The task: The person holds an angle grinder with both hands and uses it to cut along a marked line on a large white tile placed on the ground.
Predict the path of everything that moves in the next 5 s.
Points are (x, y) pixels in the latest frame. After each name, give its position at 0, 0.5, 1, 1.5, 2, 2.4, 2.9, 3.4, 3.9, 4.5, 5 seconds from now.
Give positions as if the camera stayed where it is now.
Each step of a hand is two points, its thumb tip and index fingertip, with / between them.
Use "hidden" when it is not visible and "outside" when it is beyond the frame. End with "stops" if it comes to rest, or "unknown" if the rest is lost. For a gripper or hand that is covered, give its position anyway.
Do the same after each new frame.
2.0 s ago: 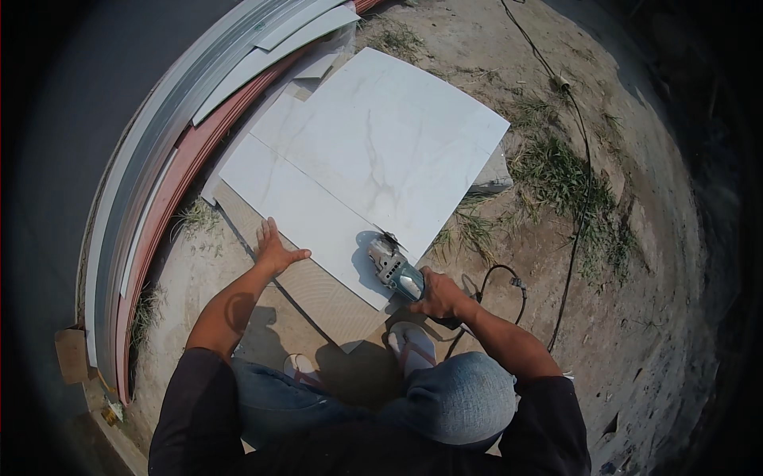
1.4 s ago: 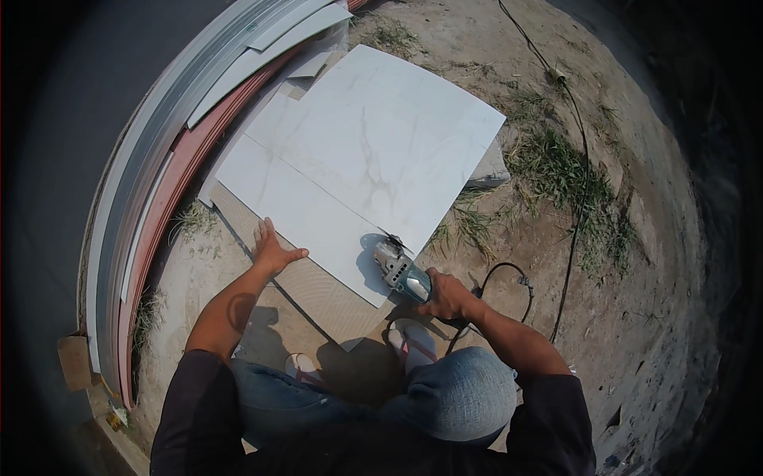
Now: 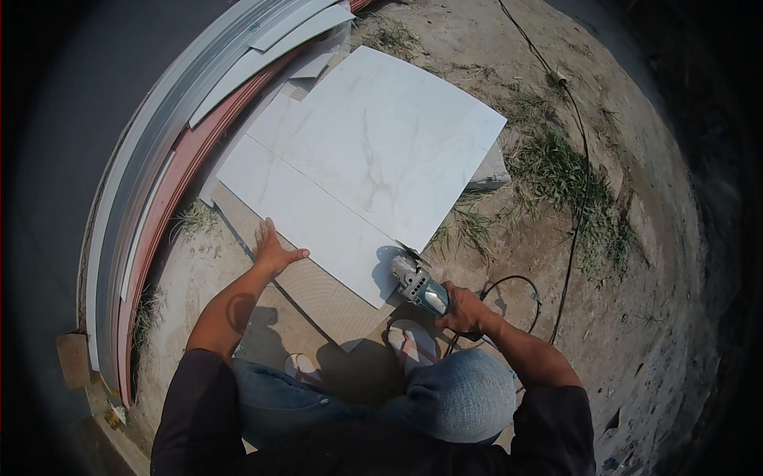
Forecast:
teal corded angle grinder: (427, 293) (441, 300) (332, 185) (247, 160) (245, 156) (247, 155) (247, 157) (250, 158) (255, 159) stops
right hand: (437, 323)/(445, 290) (449, 332)/(457, 299) (337, 214)/(356, 186) (247, 178)/(266, 160) (243, 173)/(264, 158) (244, 172)/(264, 159) (245, 174)/(263, 165) (248, 174)/(266, 165) (252, 174)/(270, 167) (256, 177)/(275, 169) (262, 177)/(278, 170)

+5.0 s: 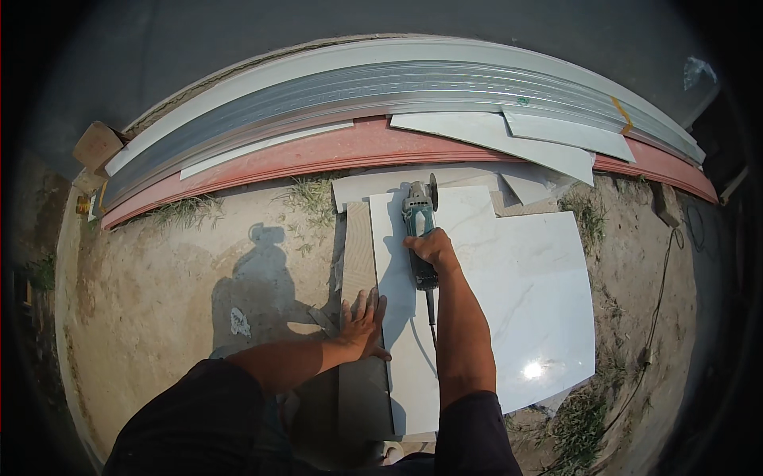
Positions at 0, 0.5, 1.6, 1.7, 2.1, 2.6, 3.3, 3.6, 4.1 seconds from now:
teal corded angle grinder: (420, 224) (423, 228) (422, 237) (421, 238) (429, 242) (429, 244) (428, 249) (428, 252) (426, 262)
right hand: (409, 242)/(424, 244) (409, 245)/(424, 248) (408, 253)/(424, 257) (407, 254)/(425, 259) (416, 259)/(421, 259) (413, 262)/(423, 262) (408, 267)/(421, 268) (413, 269)/(420, 270) (411, 281)/(430, 282)

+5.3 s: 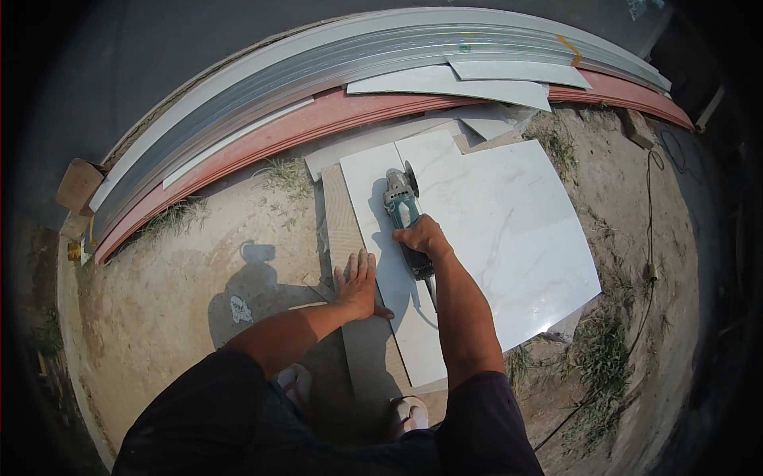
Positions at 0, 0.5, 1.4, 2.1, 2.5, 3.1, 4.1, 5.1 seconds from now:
teal corded angle grinder: (407, 214) (407, 219) (410, 226) (411, 233) (413, 236) (413, 241) (418, 250) (419, 260)
right hand: (395, 236)/(414, 236) (397, 242)/(416, 239) (398, 249)/(417, 246) (400, 255)/(422, 251) (402, 259)/(424, 254) (404, 264)/(427, 257) (406, 273)/(431, 267) (408, 281)/(435, 273)

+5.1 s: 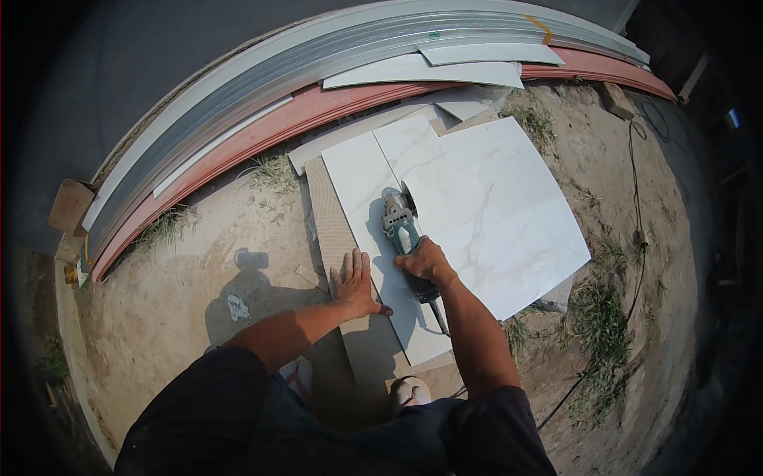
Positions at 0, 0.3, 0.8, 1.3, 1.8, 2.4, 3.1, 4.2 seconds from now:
teal corded angle grinder: (405, 240) (407, 239) (408, 245) (410, 248) (412, 252) (416, 257) (417, 261) (425, 268)
right hand: (397, 261)/(423, 253) (397, 262)/(423, 253) (400, 267)/(425, 258) (401, 270)/(427, 261) (404, 274)/(428, 265) (407, 279)/(431, 271) (406, 285)/(433, 276) (416, 291)/(418, 284)

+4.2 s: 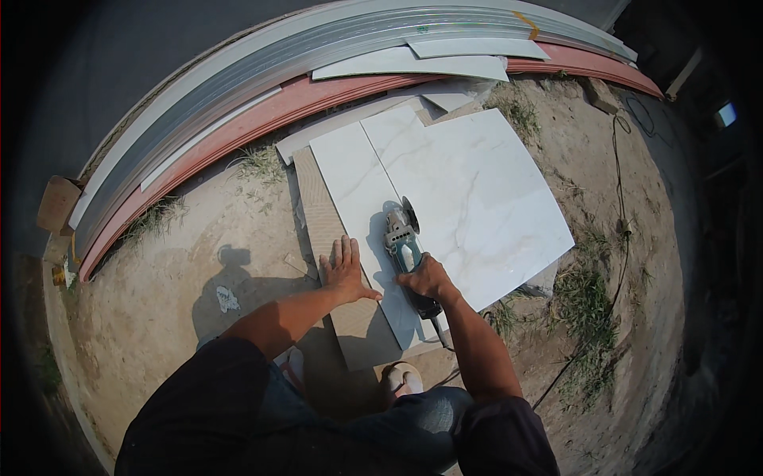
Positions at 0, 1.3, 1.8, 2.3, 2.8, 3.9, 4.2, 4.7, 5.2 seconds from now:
teal corded angle grinder: (408, 255) (407, 265) (406, 266) (410, 272) (412, 273) (414, 283) (415, 286) stops
right hand: (400, 278)/(401, 271) (398, 290)/(425, 277) (399, 289)/(422, 278) (403, 298)/(428, 284) (402, 298)/(426, 284) (408, 308)/(432, 291) (409, 312)/(434, 295) (409, 315)/(436, 298) (415, 317)/(439, 300)

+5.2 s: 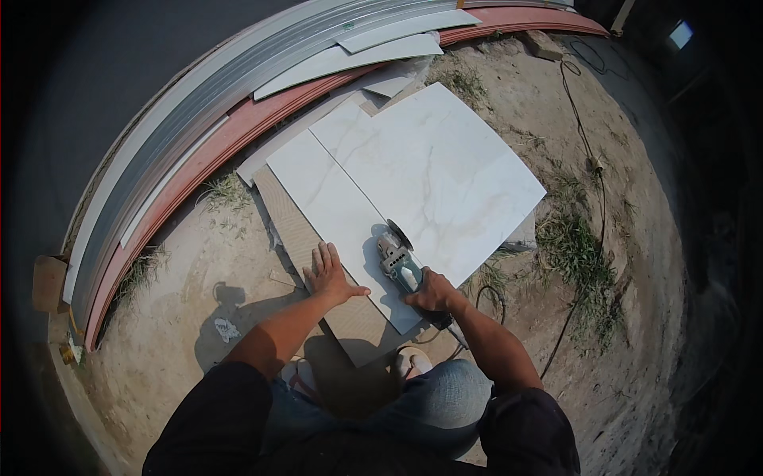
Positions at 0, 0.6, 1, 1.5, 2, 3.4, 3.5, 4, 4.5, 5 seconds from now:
teal corded angle grinder: (405, 274) (414, 283) (412, 279) (415, 286) (415, 287) (419, 293) (423, 293) (424, 296) (427, 299) (430, 304)
right hand: (407, 300)/(428, 279) (414, 310)/(432, 286) (413, 306)/(431, 282) (416, 314)/(435, 290) (416, 313)/(435, 289) (422, 320)/(440, 295) (423, 320)/(440, 294) (425, 323)/(443, 299) (428, 325)/(446, 301) (430, 330)/(447, 304)

